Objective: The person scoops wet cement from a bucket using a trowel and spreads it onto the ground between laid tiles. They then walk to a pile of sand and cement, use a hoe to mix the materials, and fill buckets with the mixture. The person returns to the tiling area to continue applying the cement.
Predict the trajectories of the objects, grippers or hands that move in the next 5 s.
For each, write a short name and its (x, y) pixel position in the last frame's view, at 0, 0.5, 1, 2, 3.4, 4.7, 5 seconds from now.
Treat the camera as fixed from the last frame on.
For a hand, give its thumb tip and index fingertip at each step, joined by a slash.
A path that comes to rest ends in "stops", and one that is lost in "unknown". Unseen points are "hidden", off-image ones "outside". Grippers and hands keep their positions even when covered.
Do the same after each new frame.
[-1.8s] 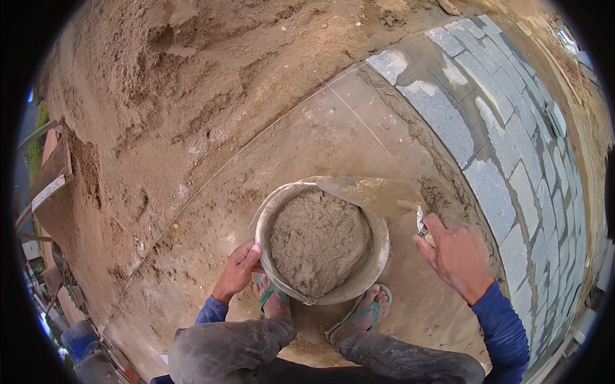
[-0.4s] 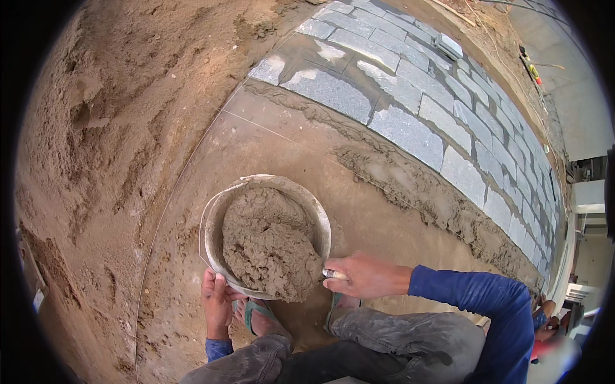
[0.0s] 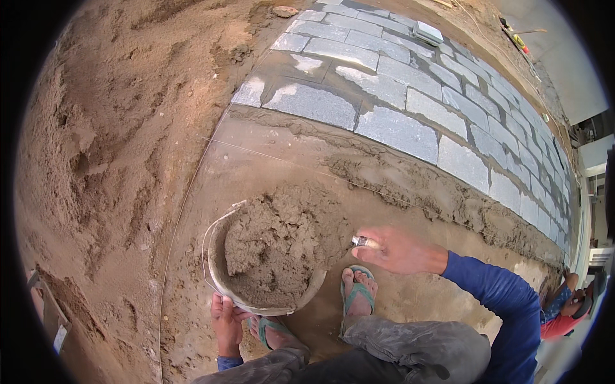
white cement bucket: (268, 257) (263, 259) (267, 257) (258, 258) (267, 246) (282, 252) (268, 252)
metal trowel with wooden handle: (332, 238) (325, 153) (329, 139) (360, 160) (273, 195) (313, 279) (313, 272)
left hand: (225, 296)/(228, 289) (226, 297)/(230, 292) (225, 297)/(229, 292) (219, 297)/(223, 291) (223, 272)/(227, 264) (251, 282)/(250, 271) (230, 288)/(233, 281)
right hand: (358, 252)/(367, 251) (343, 155)/(351, 155) (343, 141)/(356, 151) (379, 167)/(390, 175) (324, 215)/(319, 199) (330, 291)/(349, 283) (339, 285)/(352, 279)

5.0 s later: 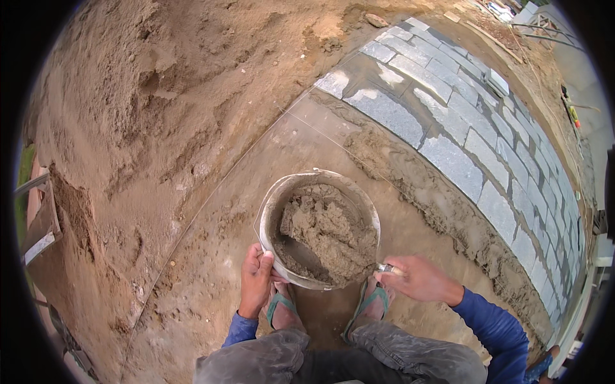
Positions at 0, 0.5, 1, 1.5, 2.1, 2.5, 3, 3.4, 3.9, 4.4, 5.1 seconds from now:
white cement bucket: (320, 229) (317, 232) (316, 236) (316, 234) (313, 236) (313, 233) (317, 233) (322, 228) (352, 229) (345, 234) (327, 231)
metal trowel with wooden handle: (361, 259) (378, 144) (364, 121) (363, 127) (375, 131) (385, 145) (392, 156) (376, 176) (389, 179) (352, 256) (364, 251)
left hand: (270, 252)/(274, 247) (267, 257)/(271, 252) (266, 261)/(271, 259) (264, 259)/(269, 255) (262, 260)/(267, 258) (261, 258)/(266, 255) (265, 257)/(270, 255) (274, 246)/(276, 239) (317, 237)/(318, 230) (312, 253)/(312, 244) (278, 253)/(282, 247)
right hand: (383, 277)/(393, 276) (394, 158)/(405, 166) (371, 126)/(382, 130) (379, 131)/(390, 140) (389, 140)/(401, 152) (404, 150)/(414, 162) (408, 158)/(419, 169) (425, 192)/(436, 182) (427, 210)/(430, 197) (365, 273)/(373, 271) (387, 272)/(396, 273)

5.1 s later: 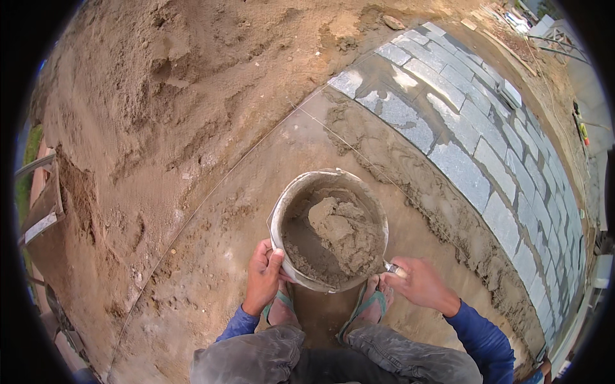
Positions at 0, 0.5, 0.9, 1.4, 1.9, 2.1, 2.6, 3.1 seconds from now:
white cement bucket: (330, 230) (318, 233) (319, 234) (318, 234) (314, 236) (320, 233) (318, 232) (311, 235)
metal trowel with wooden handle: (365, 253) (375, 133) (354, 111) (363, 96) (354, 111) (350, 123) (363, 130) (352, 118)
left hand: (279, 249)/(283, 243) (266, 256)/(272, 252) (265, 260)/(270, 256) (265, 259)/(269, 256) (262, 259)/(266, 256) (265, 257)/(269, 253) (265, 256)/(269, 252) (260, 257)/(264, 255)
right hand: (386, 276)/(395, 277) (390, 148)/(403, 143) (359, 119)/(367, 125) (377, 108)/(389, 112) (371, 120)/(386, 126) (366, 128)/(376, 133) (380, 136)/(391, 144) (370, 128)/(378, 135)

